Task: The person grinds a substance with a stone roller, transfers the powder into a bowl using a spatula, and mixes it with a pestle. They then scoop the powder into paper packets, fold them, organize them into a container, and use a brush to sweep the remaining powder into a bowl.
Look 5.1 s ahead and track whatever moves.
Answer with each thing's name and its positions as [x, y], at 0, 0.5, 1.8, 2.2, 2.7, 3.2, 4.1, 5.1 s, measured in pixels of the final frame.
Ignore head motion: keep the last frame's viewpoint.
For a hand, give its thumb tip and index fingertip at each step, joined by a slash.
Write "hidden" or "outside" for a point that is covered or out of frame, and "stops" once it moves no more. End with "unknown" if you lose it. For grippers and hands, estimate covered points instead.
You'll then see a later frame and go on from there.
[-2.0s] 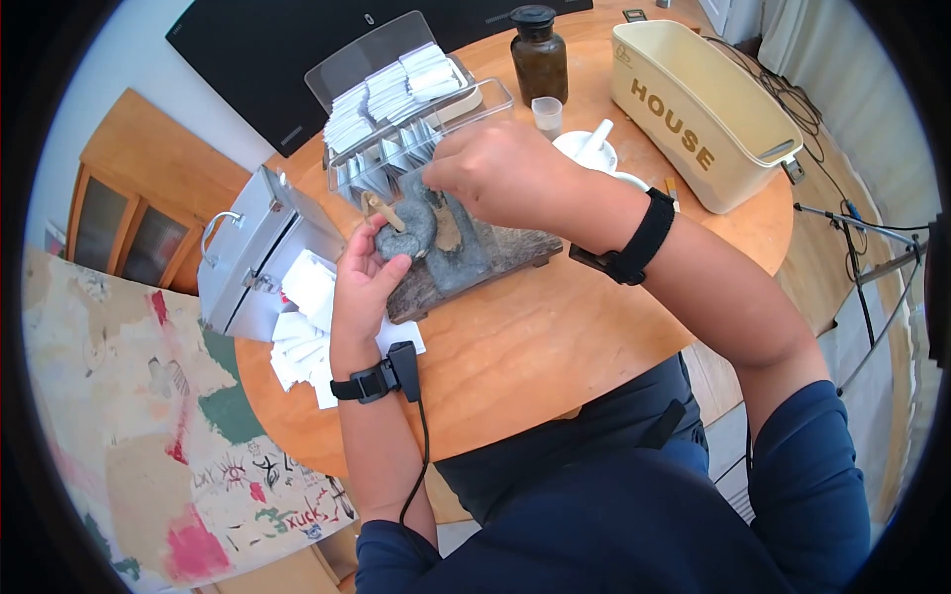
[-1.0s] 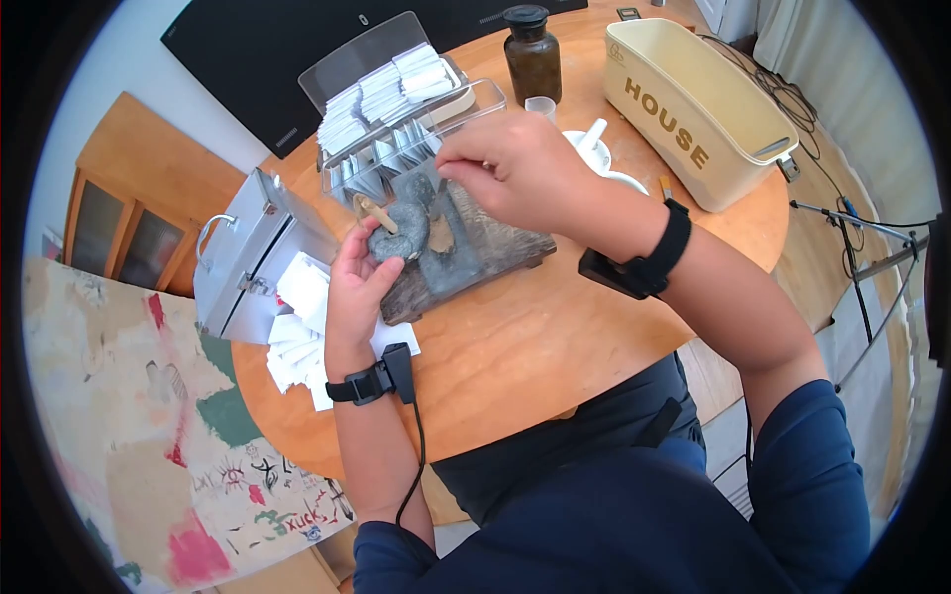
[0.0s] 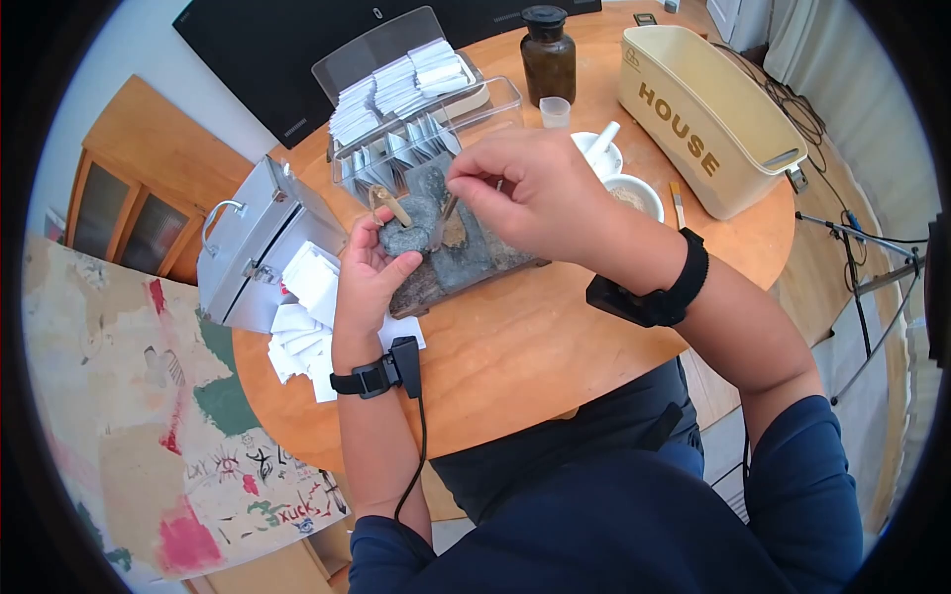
thin metal spatula spoon: [449, 209] [456, 205] hidden hidden hidden [449, 201] [448, 197] [448, 189]
right hand: [467, 184]/[464, 181] [468, 186]/[466, 183] [463, 172]/[458, 166] [469, 177]/[459, 171] [453, 184]/[446, 178] [463, 186]/[458, 185] [457, 177]/[455, 176] [455, 165]/[458, 164]

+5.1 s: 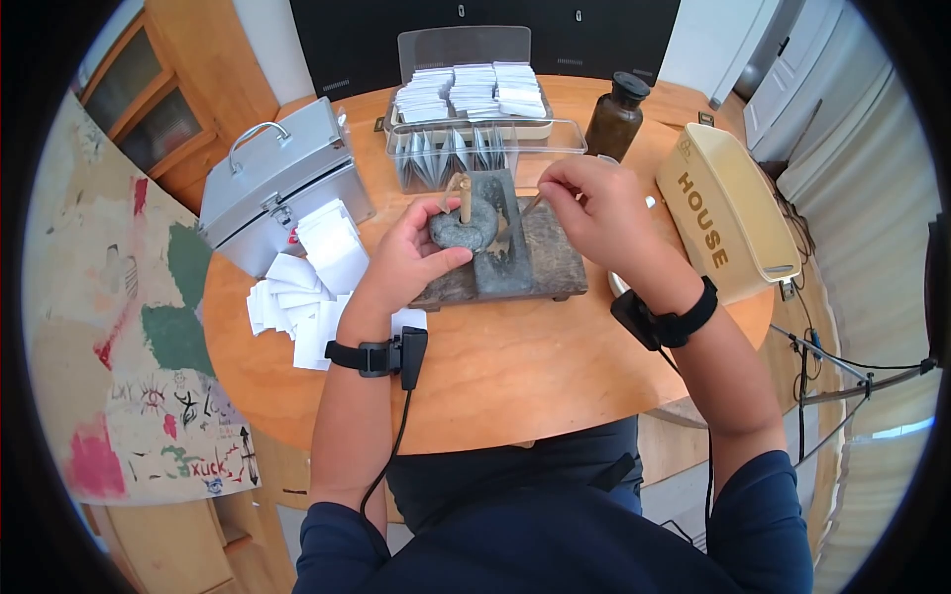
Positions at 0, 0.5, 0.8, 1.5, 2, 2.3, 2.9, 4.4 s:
stone grinding wheel with wooden axle: [464, 226] [464, 226] [464, 225] [464, 226] [467, 222] [477, 222] [484, 223] [498, 203]
thin metal spatula spoon: [530, 206] [645, 226] [676, 272] hidden hidden hidden hidden hidden
left hand: [468, 253]/[458, 203] [466, 253]/[455, 202] [467, 254]/[456, 202] [470, 255]/[457, 204] [476, 250]/[454, 192] [461, 237]/[463, 224] [460, 240]/[461, 238] [469, 201]/[464, 203]
right hand: [546, 188]/[548, 188] [683, 215]/[680, 211] [697, 261]/[694, 263] [551, 211]/[545, 174] [487, 187]/[490, 187] [506, 184]/[504, 189] [524, 206]/[526, 203] [533, 192]/[531, 201]

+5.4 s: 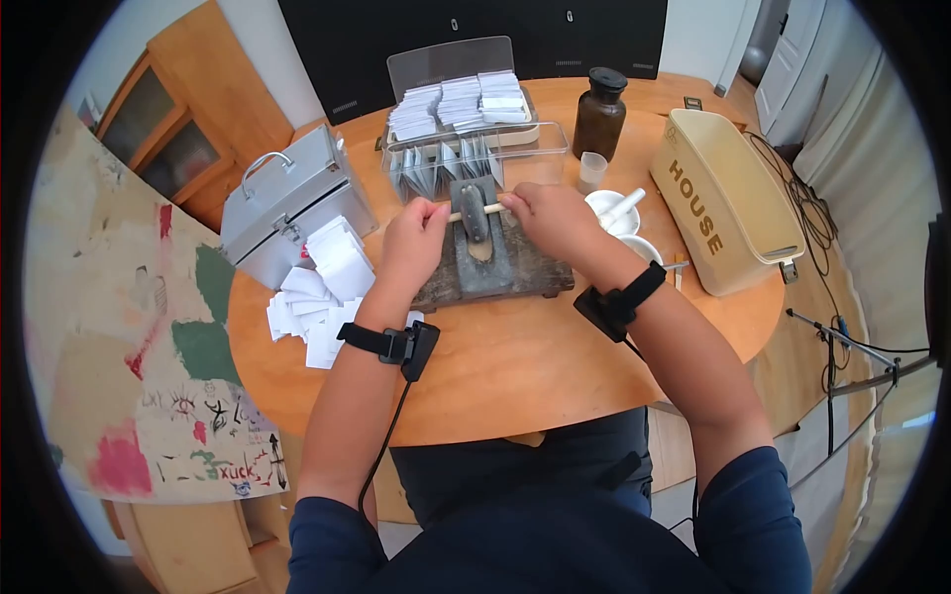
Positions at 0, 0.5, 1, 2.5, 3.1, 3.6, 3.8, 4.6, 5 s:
left hand: [446, 210]/[436, 221] [442, 224]/[441, 244] [444, 211]/[440, 235] [441, 213]/[441, 239] [443, 225]/[441, 251] [444, 206]/[442, 231] [445, 218]/[442, 241] [442, 207]/[448, 233] [444, 207]/[447, 234]
right hand: [506, 201]/[519, 211] [507, 209]/[526, 225] [507, 213]/[527, 229] [504, 202]/[523, 220] [505, 216]/[525, 228] [506, 198]/[526, 215] [509, 210]/[529, 225] [507, 199]/[527, 213] [509, 201]/[529, 216]

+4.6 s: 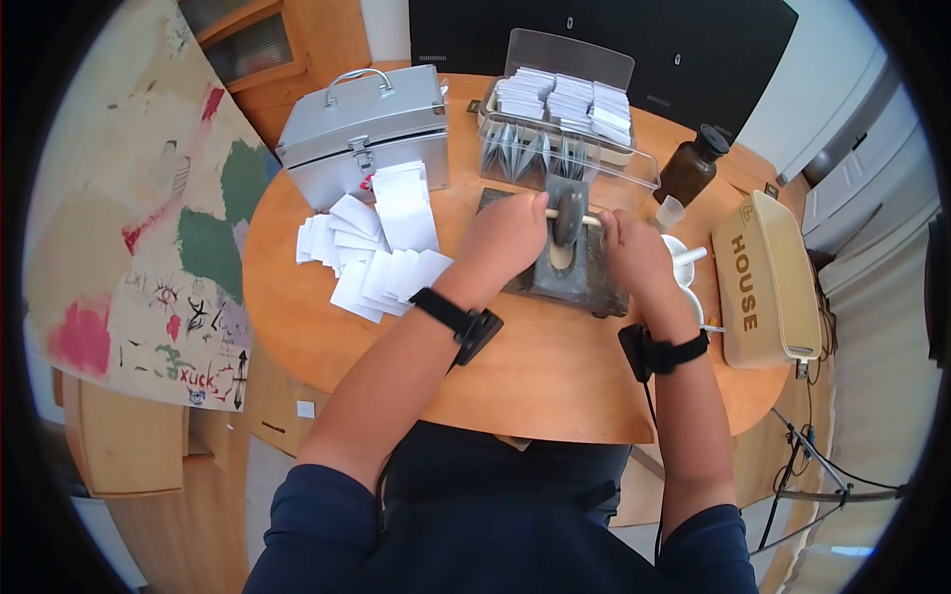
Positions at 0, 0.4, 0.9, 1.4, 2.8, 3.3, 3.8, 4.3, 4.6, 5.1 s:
left hand: [542, 196]/[532, 221] [543, 196]/[530, 222] [543, 195]/[529, 217] [541, 194]/[525, 217] [541, 192]/[524, 212] [541, 193]/[523, 215] [538, 202]/[520, 223] [537, 216]/[520, 239] [543, 189]/[526, 211] [545, 179]/[528, 202]
right hand: [602, 213]/[610, 233] [604, 216]/[611, 235] [604, 218]/[612, 239] [599, 209]/[608, 232] [601, 212]/[610, 234] [599, 213]/[609, 235] [600, 220]/[610, 243] [601, 230]/[612, 256] [598, 204]/[608, 226] [598, 202]/[607, 224]

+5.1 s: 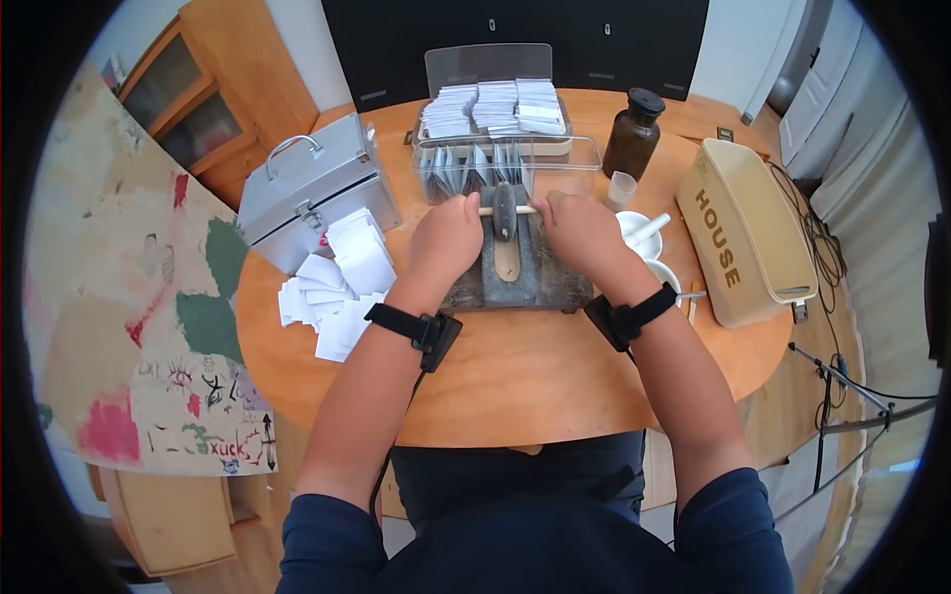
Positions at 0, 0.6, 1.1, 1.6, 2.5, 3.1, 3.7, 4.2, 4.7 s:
stone grinding wheel with wooden axle: [504, 212] [502, 230] [506, 239] [502, 240] [506, 234] [504, 240] [502, 221] [500, 231] [494, 239]
left hand: [474, 196]/[468, 220] [474, 217]/[464, 238] [474, 221]/[463, 241] [472, 223]/[462, 245] [470, 219]/[461, 243] [474, 233]/[464, 254] [466, 209]/[456, 229] [464, 213]/[454, 232] [456, 221]/[452, 257]
right hand: [533, 202]/[552, 220] [534, 215]/[554, 233] [537, 227]/[558, 244] [536, 230]/[555, 247] [535, 227]/[555, 245] [533, 232]/[553, 250] [532, 210]/[547, 230] [532, 223]/[546, 239] [529, 237]/[538, 254]

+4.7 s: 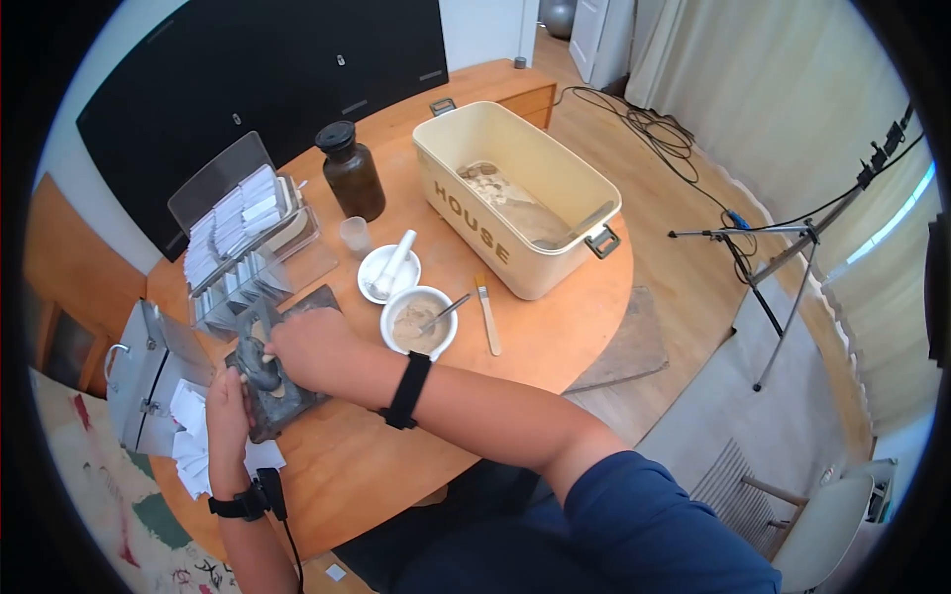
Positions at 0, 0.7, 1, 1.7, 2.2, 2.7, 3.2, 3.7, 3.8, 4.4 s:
left hand: [228, 362]/[245, 392] [238, 359]/[251, 378] [235, 358]/[248, 369] [235, 357]/[245, 353] [243, 366]/[243, 364] [243, 365]/[244, 365] [247, 374]/[248, 377] [248, 370]/[249, 373] [243, 371]/[245, 374] [240, 363]/[243, 368]
right hand: [271, 351]/[294, 355] [269, 340]/[297, 343] [270, 332]/[301, 335] [269, 332]/[297, 331] [279, 339]/[282, 331] stops

